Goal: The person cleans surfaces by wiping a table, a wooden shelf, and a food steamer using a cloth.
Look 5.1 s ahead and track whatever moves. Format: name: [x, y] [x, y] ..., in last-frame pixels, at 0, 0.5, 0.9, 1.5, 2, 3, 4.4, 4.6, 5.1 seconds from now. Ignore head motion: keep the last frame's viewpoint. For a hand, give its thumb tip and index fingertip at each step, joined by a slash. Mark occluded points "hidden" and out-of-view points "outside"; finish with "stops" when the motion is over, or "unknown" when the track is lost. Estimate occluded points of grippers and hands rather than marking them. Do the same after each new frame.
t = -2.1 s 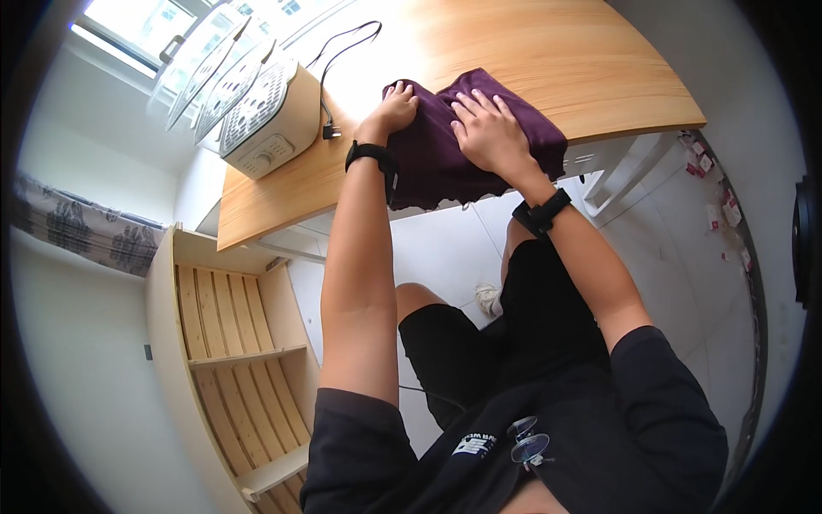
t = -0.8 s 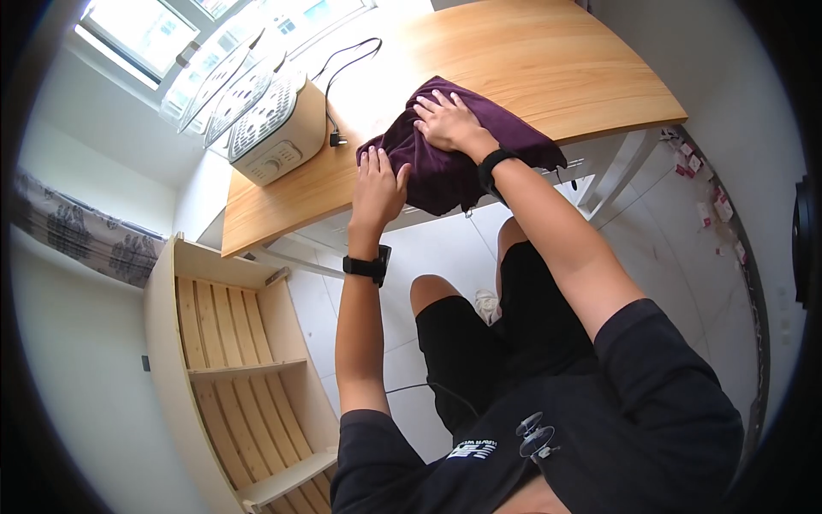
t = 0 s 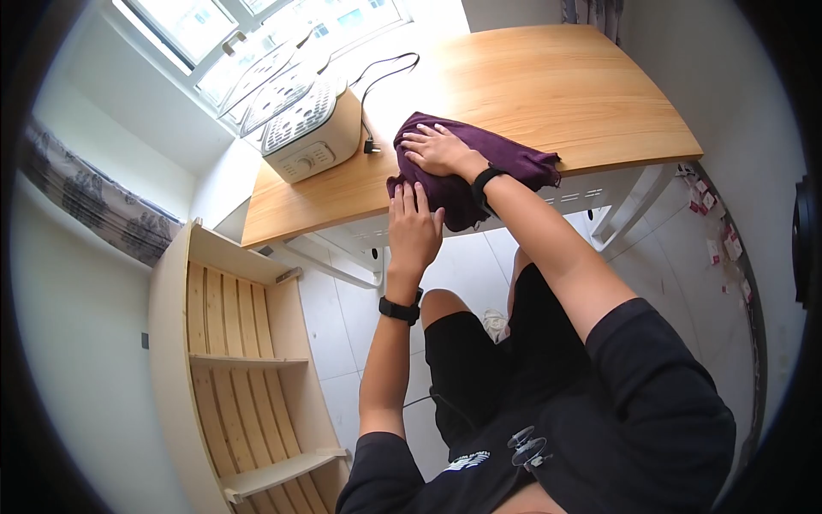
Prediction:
purple cloth: [462, 167] [490, 161] [564, 153] [663, 153] [664, 152] [664, 149] [671, 179] stops
left hand: [441, 207]/[417, 183] [479, 180]/[457, 160] [564, 172]/[548, 147] [658, 148]/[646, 129] [663, 145]/[651, 119] [651, 154]/[657, 139] [666, 190]/[663, 164] [670, 186]/[665, 177] [656, 186]/[659, 169]
right hand: [408, 156]/[404, 142] [465, 130]/[468, 114] [551, 127]/[551, 110] [679, 140]/[680, 127] [688, 144]/[686, 135] [657, 162]/[673, 157] [650, 174]/[657, 170] stops

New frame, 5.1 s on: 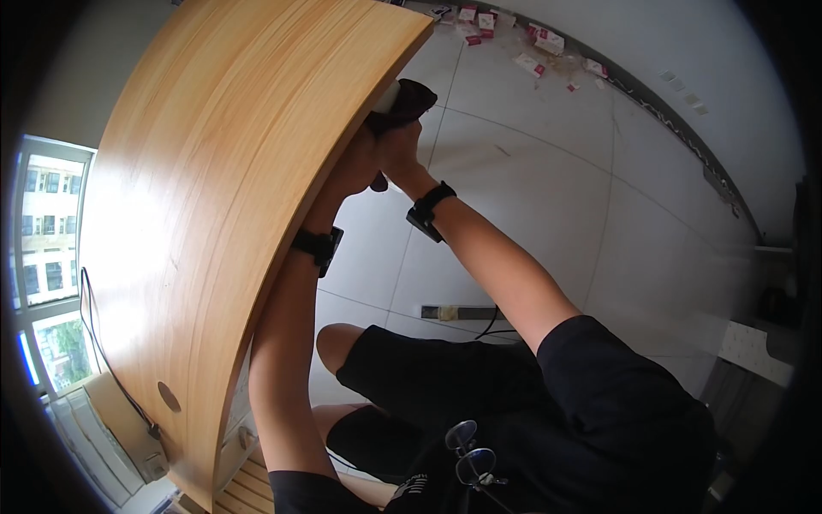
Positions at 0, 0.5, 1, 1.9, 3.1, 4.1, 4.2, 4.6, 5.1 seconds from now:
purple cloth: [403, 108] [411, 127] [411, 143] [439, 158] [209, 353] [170, 357] [146, 404] hidden hidden
left hand: [381, 134]/[367, 102] [390, 152]/[368, 118] [402, 162]/[387, 143] [419, 225]/[413, 217] [184, 385]/[162, 370] [193, 420]/[180, 398] [168, 448]/[160, 431] unknown
right hand: [358, 116]/[369, 103] [368, 128]/[383, 114] [370, 148]/[385, 137] [415, 186]/[424, 147] [204, 309]/[174, 271] [182, 322]/[144, 289] [155, 365]/[98, 333] outside unknown

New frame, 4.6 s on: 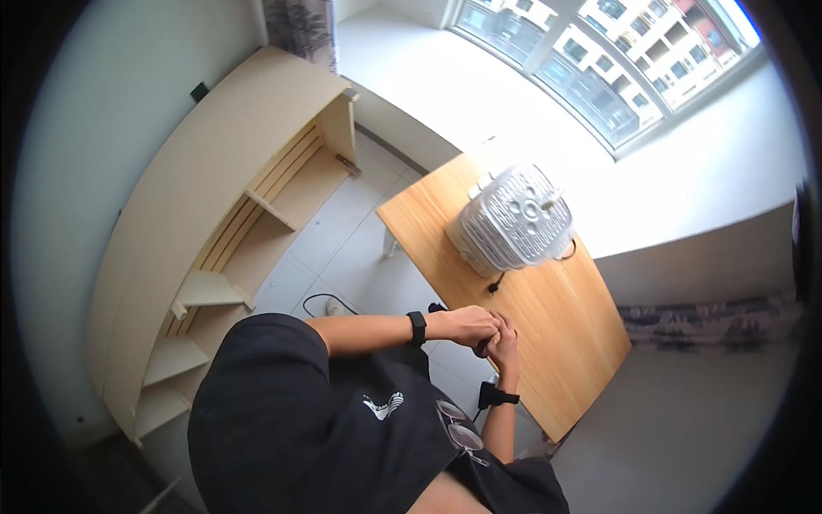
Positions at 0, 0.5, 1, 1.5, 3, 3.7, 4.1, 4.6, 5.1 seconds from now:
purple cloth: [480, 344] [285, 258] [223, 227] [215, 168] [203, 157] [201, 154] [202, 152] [204, 141] [204, 141]
left hand: [480, 336]/[483, 337] [266, 257]/[276, 248] [195, 266]/[193, 266] [181, 215]/[179, 220] [196, 159]/[186, 154] [193, 158]/[185, 154] [196, 157]/[188, 151] [202, 132]/[198, 120] [201, 131]/[200, 119]
right hand: [493, 327]/[494, 315] [306, 237]/[293, 230] [266, 187]/[263, 184] [254, 130]/[244, 123] [204, 144]/[202, 131] [205, 140]/[201, 131] [207, 138]/[205, 128] stops

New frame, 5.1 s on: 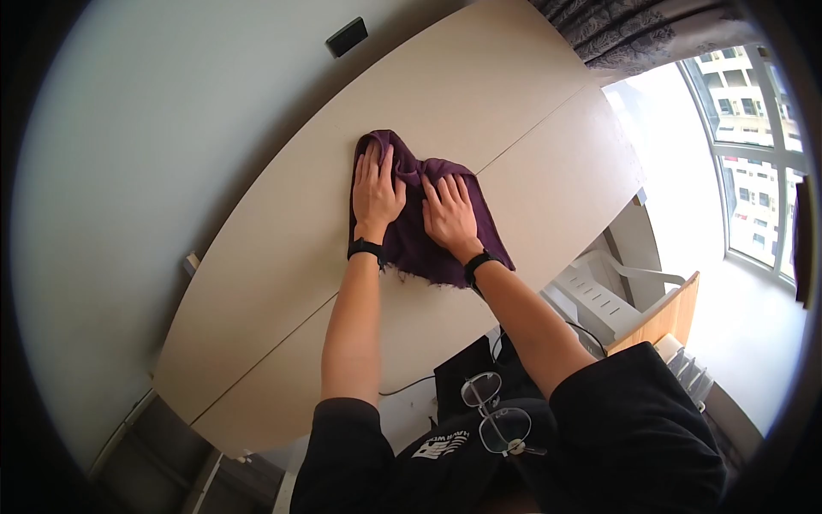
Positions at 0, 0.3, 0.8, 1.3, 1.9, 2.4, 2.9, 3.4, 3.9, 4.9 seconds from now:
purple cloth: [417, 218] [418, 215] [425, 213] [475, 165] [595, 153] [607, 176] [564, 224] [411, 329] [386, 353] [383, 342]
left hand: [396, 175]/[390, 144] [394, 176]/[387, 145] [390, 180]/[383, 148] [442, 144]/[413, 119] [592, 137]/[589, 114] [607, 175]/[607, 152] [561, 214]/[548, 192] [391, 327]/[366, 325] [368, 356]/[345, 357] [363, 339]/[341, 338]
right hand: [427, 202]/[426, 175] [428, 203]/[428, 175] [431, 205]/[428, 175] [491, 129]/[495, 102] [603, 129]/[612, 109] [617, 161]/[625, 139] [577, 194]/[587, 172] [409, 309]/[400, 292] [384, 347]/[369, 335] [373, 335]/[356, 324]

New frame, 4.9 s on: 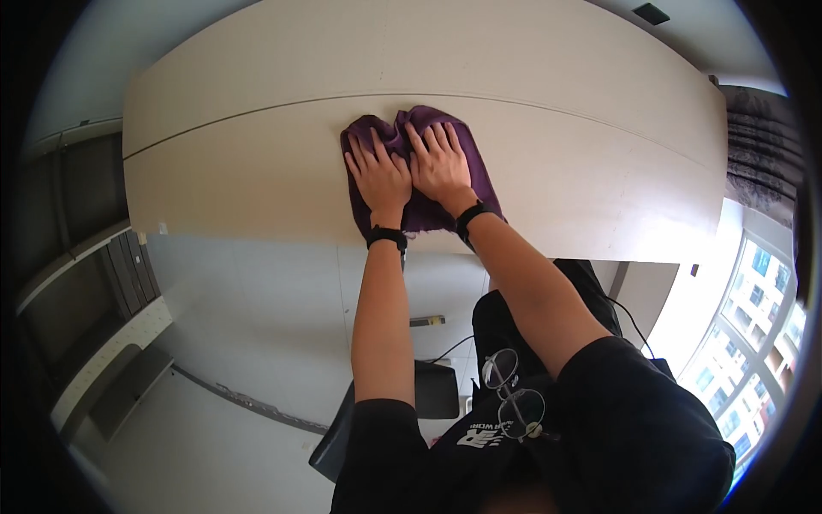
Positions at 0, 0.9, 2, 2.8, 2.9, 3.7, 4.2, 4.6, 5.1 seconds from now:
purple cloth: [416, 173] [400, 128] [388, 93] [390, 34] [390, 35] [560, 51] [574, 64] [560, 66] [467, 60]
left hand: [394, 153]/[371, 129] [391, 102]/[384, 69] [381, 71]/[378, 40] [381, 9]/outside [381, 7]/outside [549, 39]/[541, 13] [560, 52]/[556, 27] [546, 53]/[542, 25] [443, 50]/[427, 16]
right hand: [414, 154]/[410, 123] [403, 108]/[411, 82] [391, 84]/[402, 60] [399, 15]/outside [398, 14]/outside [571, 14]/outside [584, 27]/[587, 12] [574, 33]/[582, 16] [483, 30]/[492, 10]

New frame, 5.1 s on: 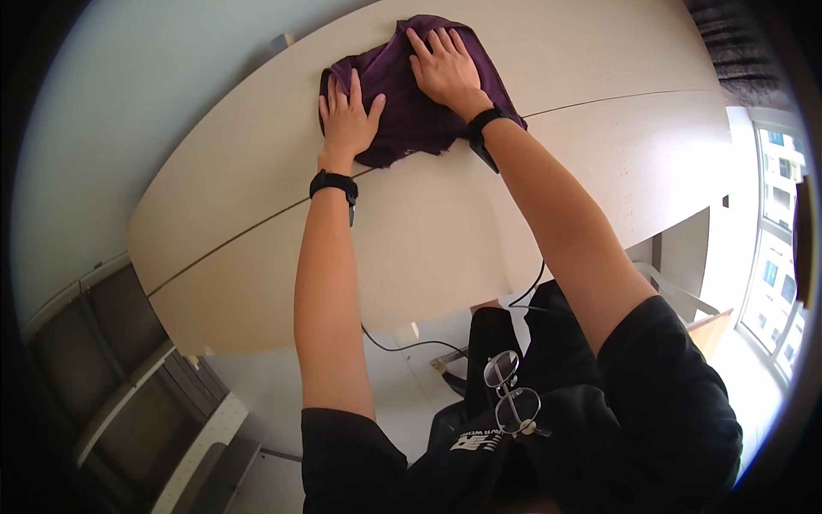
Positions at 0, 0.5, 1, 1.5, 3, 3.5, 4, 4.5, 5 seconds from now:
purple cloth: [412, 96] [356, 176] [432, 203] [615, 146] [693, 375] outside outside hidden [716, 455]
left hand: [383, 98]/[351, 69] [335, 188]/[301, 169] [410, 229]/[372, 222] [600, 156]/[590, 129] [676, 370]/[675, 364] outside/[685, 513] outside/[687, 513] unknown
right hand: [413, 57]/[411, 30] [345, 141]/[337, 112] [420, 190]/[402, 163] [608, 118]/[608, 94] [683, 402]/[700, 388] outside outside unknown

